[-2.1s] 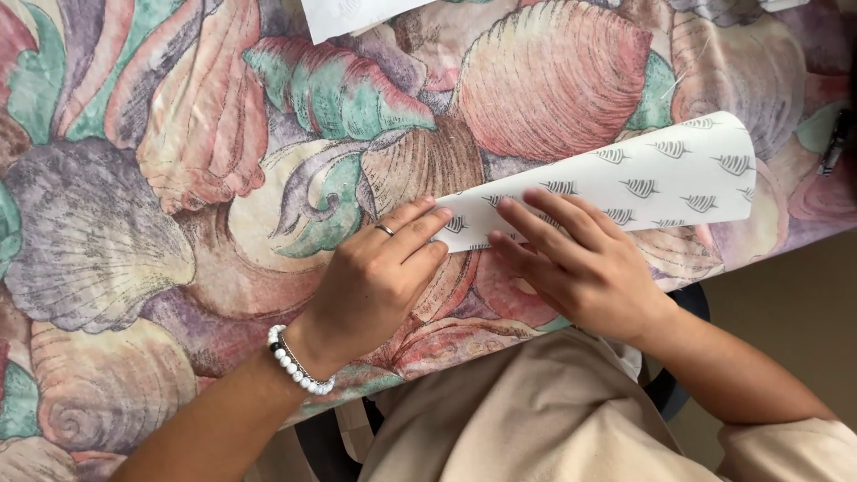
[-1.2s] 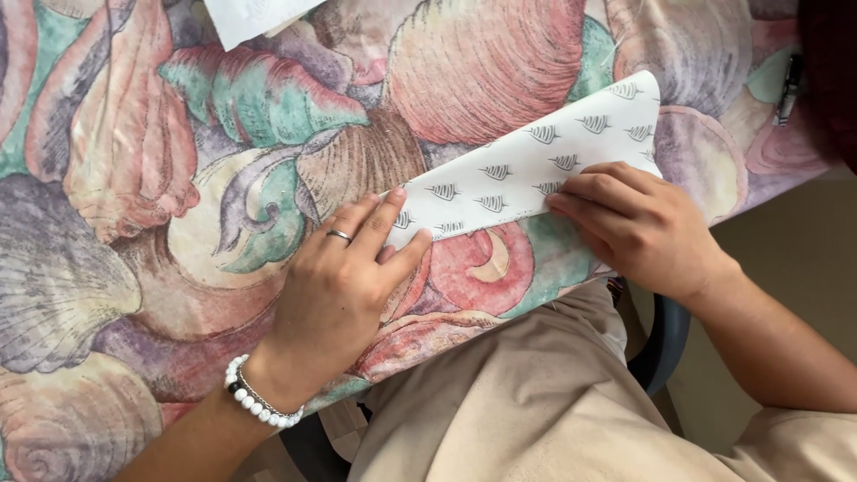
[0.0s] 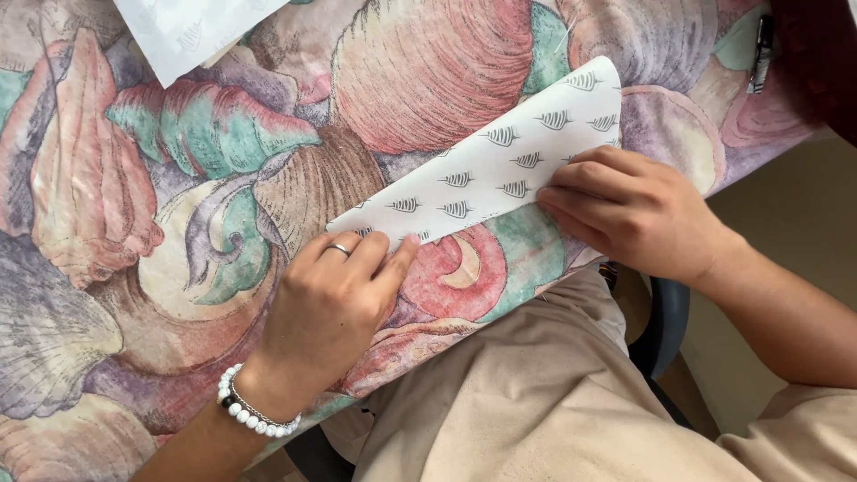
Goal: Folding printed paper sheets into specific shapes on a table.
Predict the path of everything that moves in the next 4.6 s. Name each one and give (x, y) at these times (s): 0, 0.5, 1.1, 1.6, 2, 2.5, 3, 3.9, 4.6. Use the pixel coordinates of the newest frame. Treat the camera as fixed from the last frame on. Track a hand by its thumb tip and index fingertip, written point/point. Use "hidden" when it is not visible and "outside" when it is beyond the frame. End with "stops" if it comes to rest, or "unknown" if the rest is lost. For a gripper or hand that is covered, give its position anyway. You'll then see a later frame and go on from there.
folded leaf-print paper: (485, 169) (485, 168) (484, 167) (481, 170) (482, 168) (481, 169) (529, 149) (492, 166) (478, 162)
left hand: (393, 257)/(413, 241) (387, 260)/(416, 245) (396, 245)/(406, 230) (389, 248)/(404, 240) (376, 257)/(405, 244) (383, 256)/(403, 247) (384, 263)/(419, 232) (364, 270)/(425, 222) (388, 262)/(437, 228)
right hand: (543, 208)/(541, 193) (530, 213)/(532, 198) (544, 207)/(528, 199) (531, 212)/(523, 201) (518, 221)/(503, 207) (521, 218)/(515, 201) (420, 252)/(378, 188) (552, 131)/(528, 75) (568, 197)/(558, 181)

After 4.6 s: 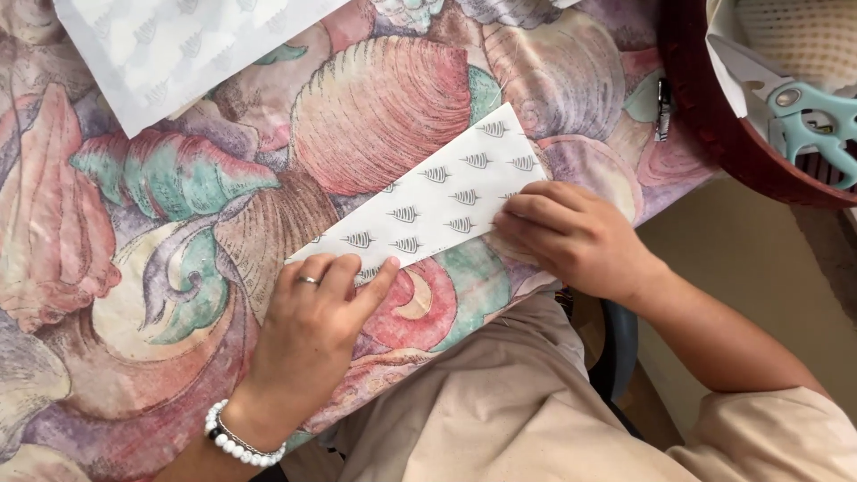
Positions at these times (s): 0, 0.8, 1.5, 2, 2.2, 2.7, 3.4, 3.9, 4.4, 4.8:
folded leaf-print paper: (426, 204) (426, 205) (430, 204) (415, 203) (424, 209) (431, 201) (426, 201) (428, 209) (420, 214) (443, 197)
left hand: (345, 297)/(391, 264) (330, 292)/(395, 262) (371, 271)/(389, 246) (380, 265)/(386, 255) (371, 267)/(387, 251) (357, 279)/(425, 237) (376, 263)/(381, 228) (366, 283)/(373, 228) (312, 308)/(311, 252) (390, 216)/(368, 187)
right hand: (507, 234)/(497, 220) (522, 229)/(511, 216) (509, 240)/(508, 218) (398, 237)/(379, 189) (433, 202)/(422, 162) (498, 161)/(511, 143) (480, 239)/(462, 207) (463, 176)/(459, 153) (499, 140)/(497, 121) (493, 136)/(483, 122)

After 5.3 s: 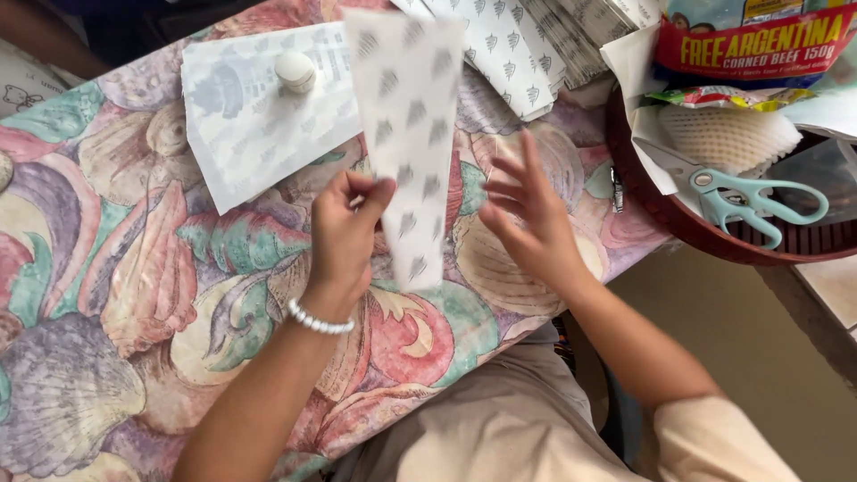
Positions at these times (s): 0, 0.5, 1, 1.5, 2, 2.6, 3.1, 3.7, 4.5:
folded leaf-print paper: (408, 141) (461, 44) (477, 36) stops
printed paper sheet with logo: (268, 114) (268, 114) (256, 109) (242, 90) (265, 87) (265, 92) (271, 100) (240, 141) (136, 216)
left hand: (390, 182)/(380, 197) (358, 128)/(337, 129) (133, 155)/(97, 152) (285, 179)/(272, 161) (271, 167)/(272, 165) (272, 177)/(227, 138) (258, 168)/(260, 156) (62, 164)/(149, 163) (84, 229)/(77, 207)
right hand: (480, 204)/(527, 131) (498, 21)/outside (295, 169)/(302, 167) (285, 117)/(265, 93) (288, 153)/(253, 130) (291, 120)/(264, 86) (290, 135)/(257, 107) (260, 204)/(230, 198) (279, 140)/(269, 27)

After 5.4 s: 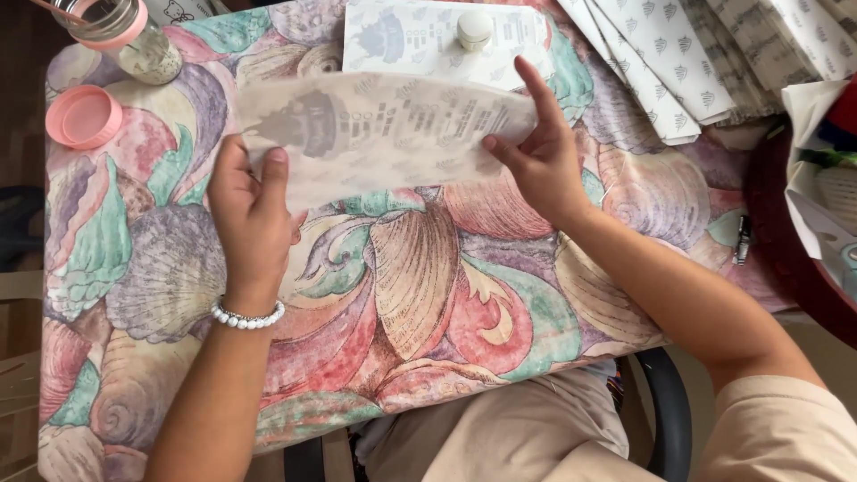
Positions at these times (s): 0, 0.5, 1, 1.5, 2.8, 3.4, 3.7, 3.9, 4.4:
printed paper sheet with logo: (375, 134) (381, 156) (384, 158) (383, 141) (378, 139) (385, 145) (381, 146) (384, 143) (373, 150)
left hand: (278, 149)/(271, 173) (282, 175)/(266, 203) (307, 175)/(299, 168) (298, 170)/(285, 188) (285, 170)/(275, 153) (290, 174)/(288, 165) (287, 176)/(285, 179) (293, 176)/(289, 178) (297, 180)/(283, 161)
right hand: (485, 143)/(522, 63) (487, 152)/(526, 67) (489, 153)/(527, 74) (489, 151)/(529, 74) (489, 145)/(499, 114) (483, 152)/(508, 95) (481, 158)/(497, 124) (478, 169)/(496, 130) (474, 99)/(490, 58)

